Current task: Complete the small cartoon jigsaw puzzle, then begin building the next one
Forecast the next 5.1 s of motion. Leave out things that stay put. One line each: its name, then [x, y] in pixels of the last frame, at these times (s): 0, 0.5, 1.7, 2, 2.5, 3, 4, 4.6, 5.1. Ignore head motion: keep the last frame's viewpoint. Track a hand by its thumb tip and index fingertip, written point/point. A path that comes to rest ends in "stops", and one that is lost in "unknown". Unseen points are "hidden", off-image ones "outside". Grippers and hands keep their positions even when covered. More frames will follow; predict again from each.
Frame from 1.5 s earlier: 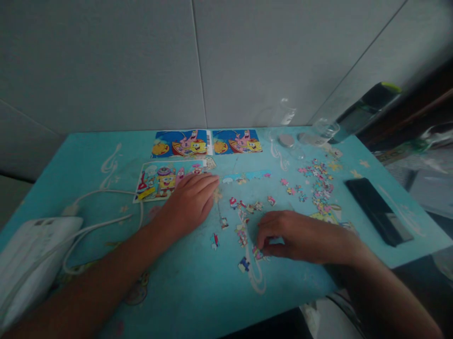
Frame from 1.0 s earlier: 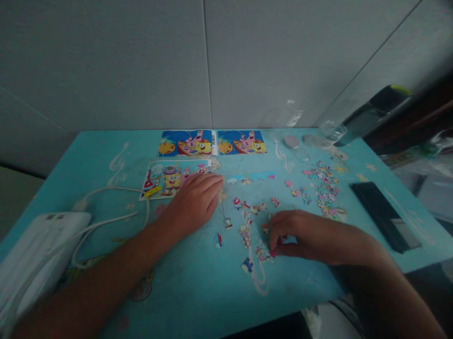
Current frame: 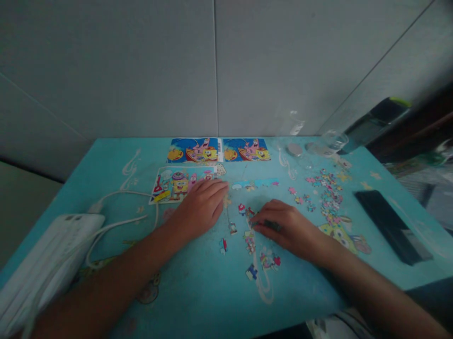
right hand: [259, 227]/[251, 226] [257, 227]/[250, 224] [259, 230]/[260, 231] [263, 216]/[266, 223] [274, 199]/[268, 197] [286, 186]/[282, 186] [280, 194]/[276, 196] [278, 196]/[274, 199] [277, 197]/[272, 200]

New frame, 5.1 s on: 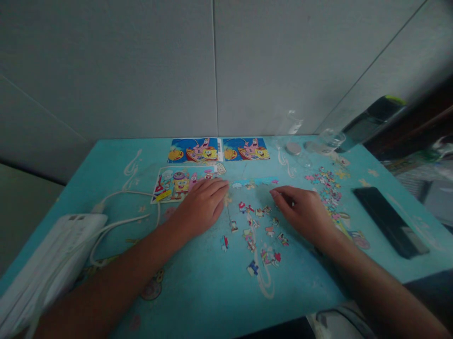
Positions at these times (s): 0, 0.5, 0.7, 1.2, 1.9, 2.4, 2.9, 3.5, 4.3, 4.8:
right hand: [276, 195]/[271, 198] [275, 195]/[271, 198] [275, 196]/[271, 198] [272, 198]/[268, 202] [270, 199]/[267, 201] [271, 201]/[267, 202] [282, 187]/[275, 181] [275, 193]/[268, 187] stops

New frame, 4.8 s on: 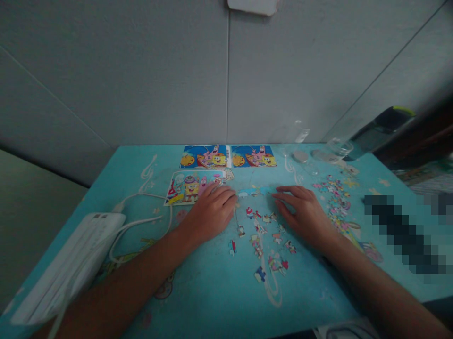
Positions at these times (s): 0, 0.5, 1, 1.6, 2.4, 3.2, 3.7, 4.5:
right hand: [280, 203]/[273, 196] [279, 205]/[271, 200] [256, 237]/[248, 232] [279, 205]/[272, 203] [287, 198]/[279, 195] [282, 212]/[277, 212] [291, 278]/[286, 261] [287, 276]/[280, 273]

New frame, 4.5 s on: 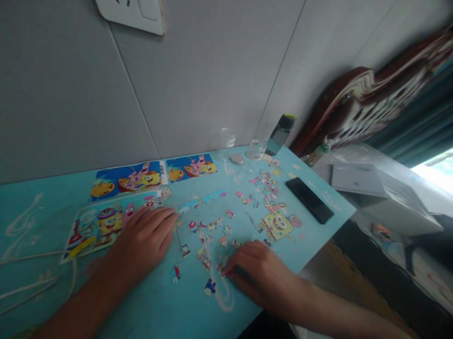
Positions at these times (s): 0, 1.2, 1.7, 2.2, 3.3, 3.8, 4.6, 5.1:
red and teal puzzle piece: [176, 274] [176, 274] [176, 274] [176, 274] [176, 274] [192, 212] [181, 218] [179, 219]
right hand: [232, 275]/[228, 275] [274, 210]/[268, 204] [289, 207]/[279, 198] [287, 241]/[274, 238] [186, 278]/[177, 275] [196, 213]/[194, 215] [193, 221]/[185, 222] [192, 225]/[185, 226]

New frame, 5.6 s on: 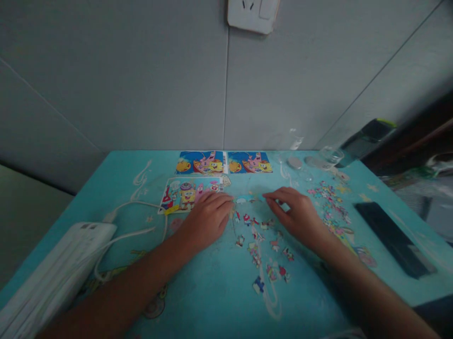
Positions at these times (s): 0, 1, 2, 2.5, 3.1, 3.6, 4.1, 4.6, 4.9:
yellow-green and white puzzle piece: [264, 225] hidden [262, 222] [260, 220] [262, 216] [264, 215] [270, 217] stops
right hand: [270, 203]/[262, 201] [263, 219]/[256, 216] [263, 214]/[269, 225] [262, 222]/[256, 219] [265, 217]/[257, 212] [264, 218]/[254, 207] [264, 217]/[255, 210] [266, 216]/[257, 211] [286, 196]/[278, 192]

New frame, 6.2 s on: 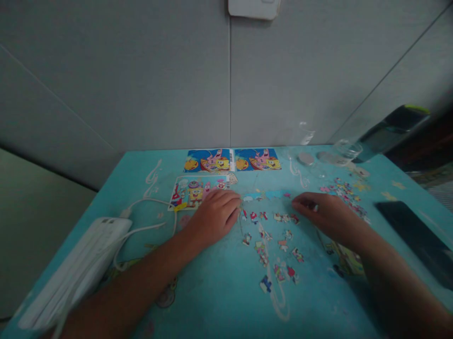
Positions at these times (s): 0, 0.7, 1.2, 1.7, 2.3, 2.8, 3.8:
right hand: [296, 205]/[294, 208] [295, 203]/[291, 205] [294, 203]/[291, 206] [292, 205]/[289, 207] [292, 205]/[288, 207] [292, 205]/[288, 208] [256, 221]/[246, 219]

